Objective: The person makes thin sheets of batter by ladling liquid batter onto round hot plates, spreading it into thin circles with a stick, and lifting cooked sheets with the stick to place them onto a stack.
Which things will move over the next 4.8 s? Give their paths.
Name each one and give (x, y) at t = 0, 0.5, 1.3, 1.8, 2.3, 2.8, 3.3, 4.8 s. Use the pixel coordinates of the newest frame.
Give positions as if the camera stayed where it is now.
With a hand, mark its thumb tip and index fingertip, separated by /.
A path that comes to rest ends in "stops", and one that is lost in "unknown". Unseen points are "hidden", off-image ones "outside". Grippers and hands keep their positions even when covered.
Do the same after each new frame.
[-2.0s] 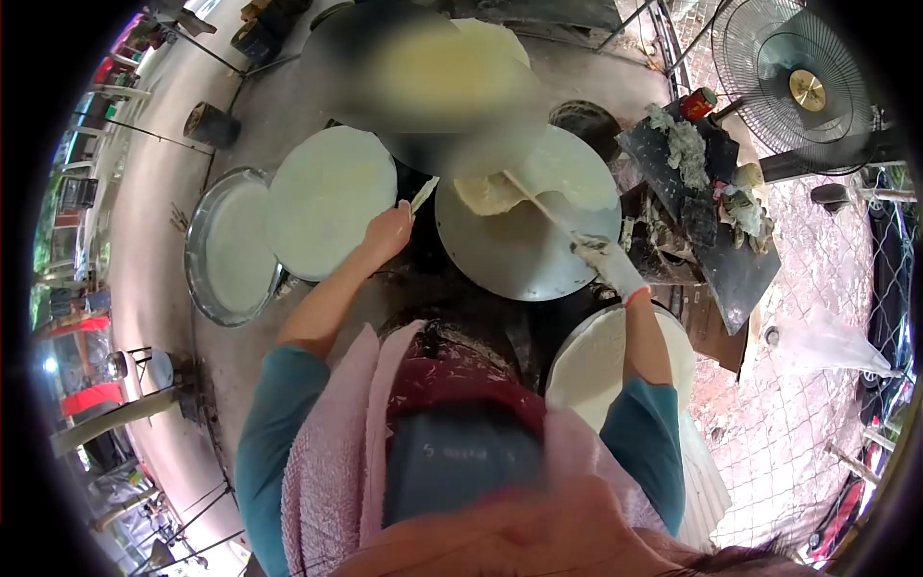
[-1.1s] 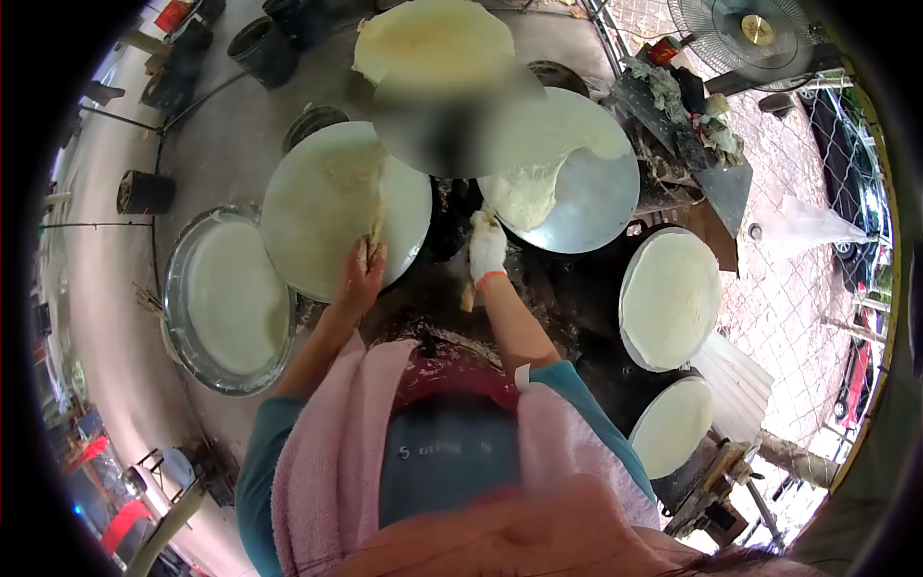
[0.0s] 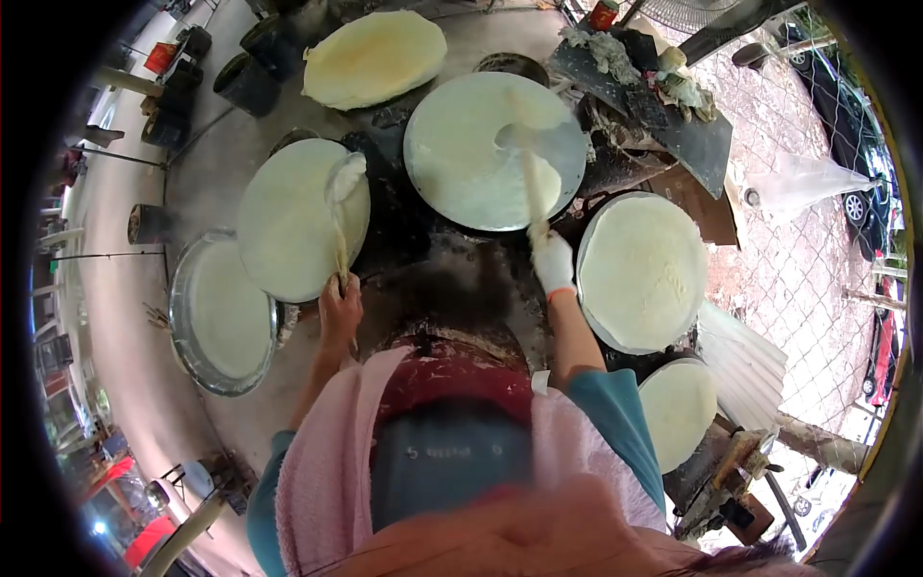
metal ladle: (342, 242) (359, 239) (359, 222) (391, 207) (432, 163) (467, 171) (415, 162) (671, 262)
long flat wooden stick: (532, 188) (529, 191) (570, 199) (558, 198) (564, 194) (506, 230) (516, 210) (752, 465)
thin round pale batter sheet: (643, 273) (643, 273) (643, 273) (643, 273) (643, 273) (643, 273) (643, 273) (711, 417)
left hand: (354, 286)/(350, 275) (374, 273)/(374, 278) (372, 264)/(372, 274) (402, 237)/(402, 248) (444, 184)/(438, 199) (473, 186)/(470, 191) (397, 175)/(391, 182) (653, 255)/(659, 272)
right hand: (538, 227)/(538, 237) (552, 240)/(562, 234) (566, 224)/(565, 218) (570, 243)/(563, 241) (581, 244)/(576, 238) (514, 279)/(513, 271) (498, 265)/(502, 256) (718, 459)/(722, 459)

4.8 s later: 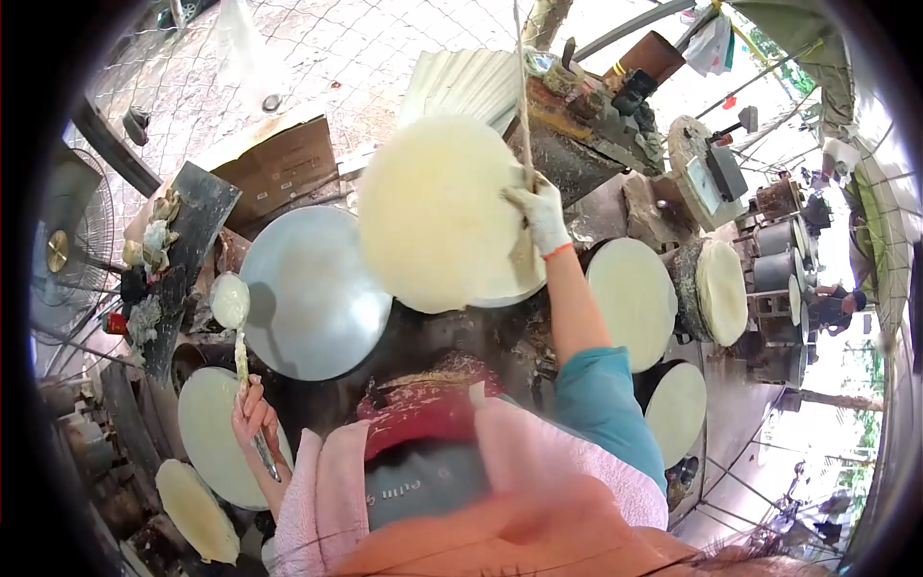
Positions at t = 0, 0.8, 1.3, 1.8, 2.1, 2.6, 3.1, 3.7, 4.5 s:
metal ladle: (241, 364) (325, 315) (340, 301) (456, 423) (477, 500) outside outside outside outside
long flat wooden stick: (525, 123) (529, 138) (657, 200) (731, 252) (706, 281) (665, 293) (456, 550) (456, 572) outside
thin round pale batter sheet: (440, 213) (490, 222) (661, 253) (747, 283) (724, 294) stops
left hand: (239, 388)/(250, 380) (315, 345)/(336, 337) (333, 319)/(350, 315) (442, 466)/(456, 454) (477, 540)/(486, 527) outside outside outside outside
right hand: (506, 188)/(513, 174) (555, 198)/(564, 171) (737, 250)/(741, 237) (747, 282)/(747, 272) (722, 304)/(722, 297) (683, 341)/(685, 331) (514, 540)/(502, 533) (503, 568)/(486, 559) outside

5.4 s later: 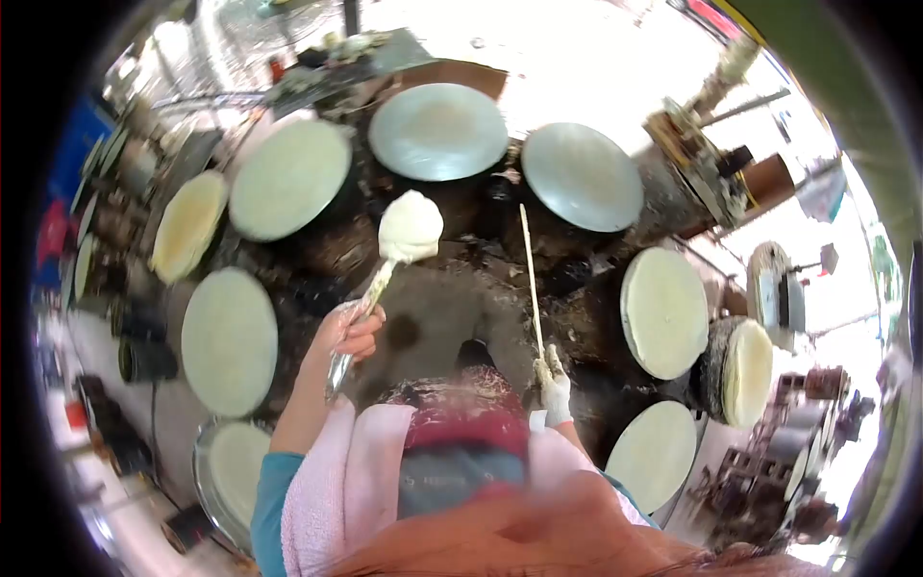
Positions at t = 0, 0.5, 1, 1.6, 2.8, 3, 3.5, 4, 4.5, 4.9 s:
metal ladle: (378, 286) (617, 142) (597, 144) (536, 105) (517, 124) (515, 128) (510, 131) (527, 139) (531, 157) (452, 103)
long flat wooden stick: (535, 303) (643, 222) (612, 194) (635, 189) (611, 175) (610, 176) (617, 162) (594, 162) (600, 187) (545, 179)
left hand: (362, 299)/(380, 316) (613, 146)/(616, 159) (591, 153)/(585, 150) (533, 115)/(528, 120) (521, 137)/(519, 144) (519, 141)/(517, 148) (513, 143)/(503, 148) (516, 152)/(508, 149) (516, 161)/(510, 159) (444, 120)/(443, 122)
right hand: (538, 361)/(546, 347) (630, 258)/(635, 255) (602, 206)/(601, 211) (626, 209)/(625, 211) (633, 202)/(628, 203) (636, 200)/(631, 201) (637, 188)/(631, 188) (628, 192)/(621, 192) (590, 203)/(582, 207) (531, 187)/(524, 199)

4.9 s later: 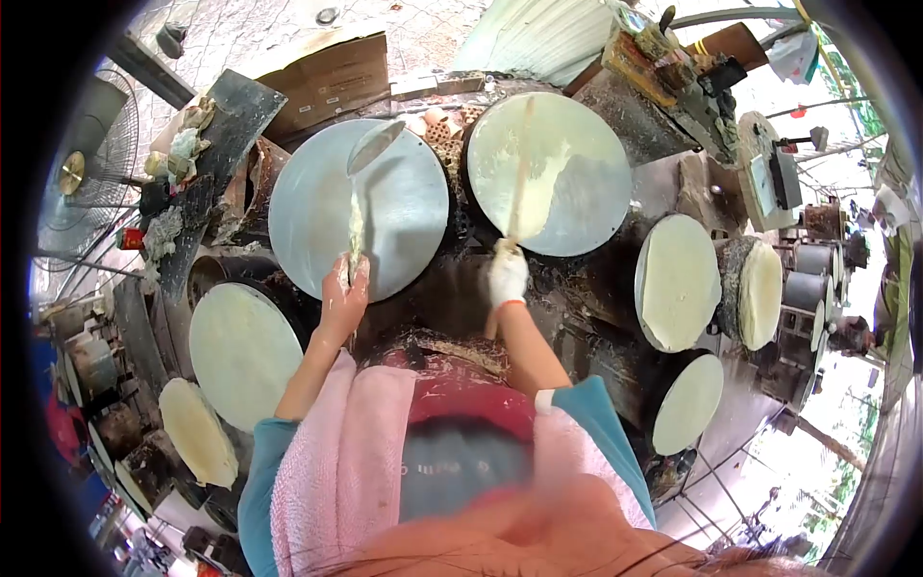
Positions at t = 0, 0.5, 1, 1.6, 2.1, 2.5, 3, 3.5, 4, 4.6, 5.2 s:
metal ladle: (355, 224) (381, 251) (468, 274) (482, 268) (488, 266) (547, 220) (577, 181) (552, 189) (378, 176) (288, 216) (242, 290)
long flat wooden stick: (513, 213) (565, 215) (597, 210) (597, 254) (606, 162) (639, 247) (591, 249) (606, 241) (529, 225) (390, 216) (400, 179)
left hand: (365, 265)/(363, 260) (396, 289)/(396, 289) (481, 313)/(480, 316) (494, 303)/(491, 308) (499, 303)/(497, 308) (554, 247)/(545, 256) (579, 193)/(576, 198) (543, 192)/(547, 198) (381, 186)/(393, 201) (300, 240)/(291, 237) (263, 312)/(258, 305)
right hand: (503, 239)/(498, 249) (563, 263)/(563, 271) (600, 260)/(598, 266) (610, 275)/(613, 263) (618, 222)/(626, 204) (633, 270)/(625, 265) (587, 281)/(581, 279) (612, 272)/(605, 263) (566, 269)/(564, 256) (407, 254)/(413, 249) (423, 226)/(422, 218)

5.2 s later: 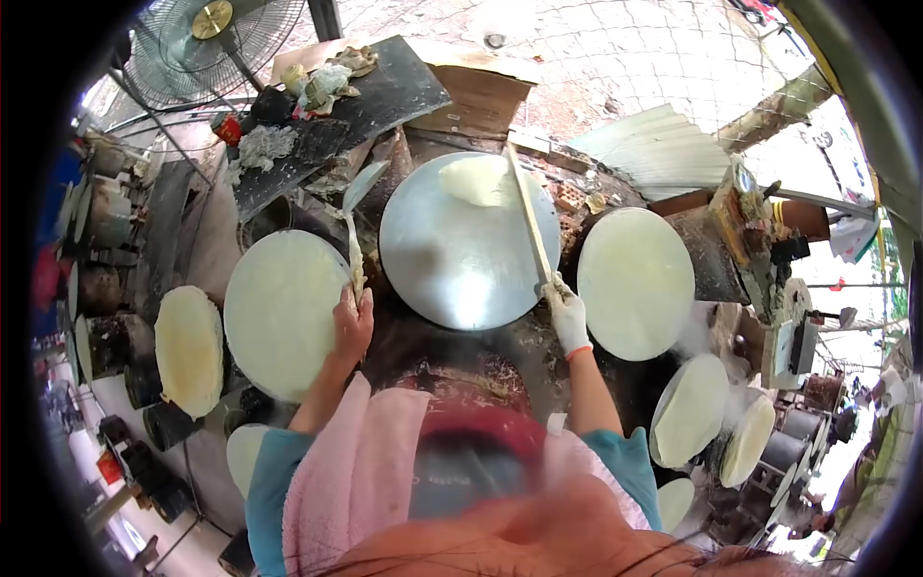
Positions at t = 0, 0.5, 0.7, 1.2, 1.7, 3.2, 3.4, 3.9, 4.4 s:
metal ladle: (355, 257) (342, 290) (349, 309) (358, 337) (358, 320) (322, 382) (325, 388) (367, 388) (400, 400)
long flat wooden stick: (535, 238) (497, 237) (506, 231) (496, 208) (488, 245) (471, 306) (457, 300) (515, 277) (537, 251)
left hand: (367, 289)/(362, 280) (360, 320)/(363, 323) (365, 335)/(366, 342) (377, 360)/(377, 368) (374, 339)/(367, 345) (339, 410)/(336, 408) (346, 415)/(343, 411) (390, 409)/(392, 413) (422, 417)/(425, 422)
right hand: (538, 288)/(536, 279) (531, 275)/(525, 271) (548, 258)/(542, 253) (546, 239)/(541, 237) (543, 254)/(536, 251) (459, 328)/(456, 335) (470, 341)/(477, 344) (535, 325)/(538, 327) (559, 300)/(558, 302)

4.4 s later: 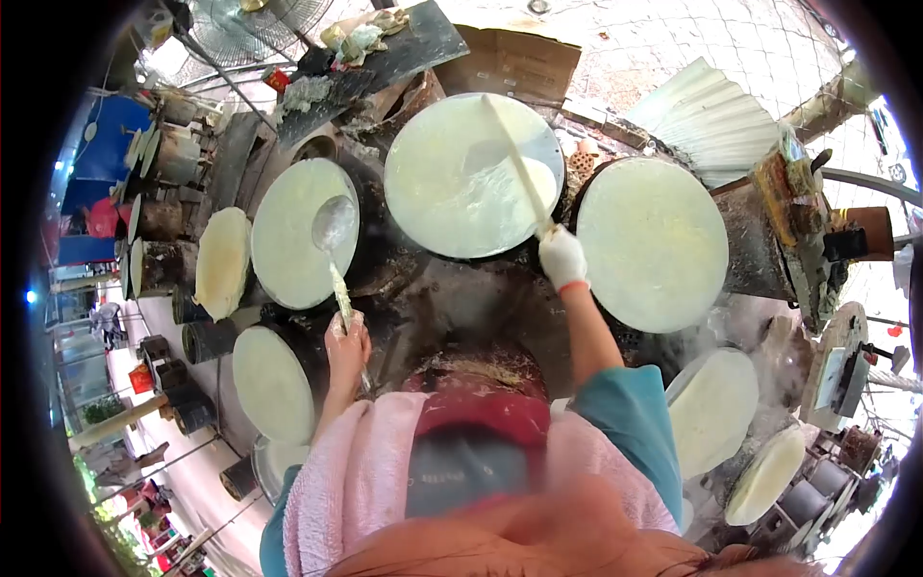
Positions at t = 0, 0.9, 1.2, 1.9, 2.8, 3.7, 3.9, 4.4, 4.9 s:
metal ladle: (340, 290) (353, 268) (367, 251) (397, 183) (380, 199) (680, 392) (697, 382) (702, 359) (607, 468)
long flat wooden stick: (525, 180) (545, 216) (531, 230) (503, 215) (456, 225) (756, 455) (764, 441) (844, 520) (770, 461)
thin round pale batter sheet: (712, 413) (712, 413) (712, 413) (712, 413) (712, 413) (707, 427) (716, 435) (806, 537) (773, 506)
left hand: (357, 312)/(361, 319) (370, 295)/(372, 304) (381, 274)/(384, 285) (406, 198)/(405, 212) (373, 208)/(369, 209) (662, 385)/(669, 409) (679, 377)/(684, 399) (688, 358)/(691, 374) (581, 479)/(598, 486)
right hand: (545, 234)/(549, 241) (542, 252)/(540, 249) (535, 262)/(533, 269) (529, 263)/(529, 256) (462, 279)/(463, 271) (720, 466)/(735, 473) (732, 466)/(749, 465) (813, 548)/(824, 543) (757, 498)/(764, 491)

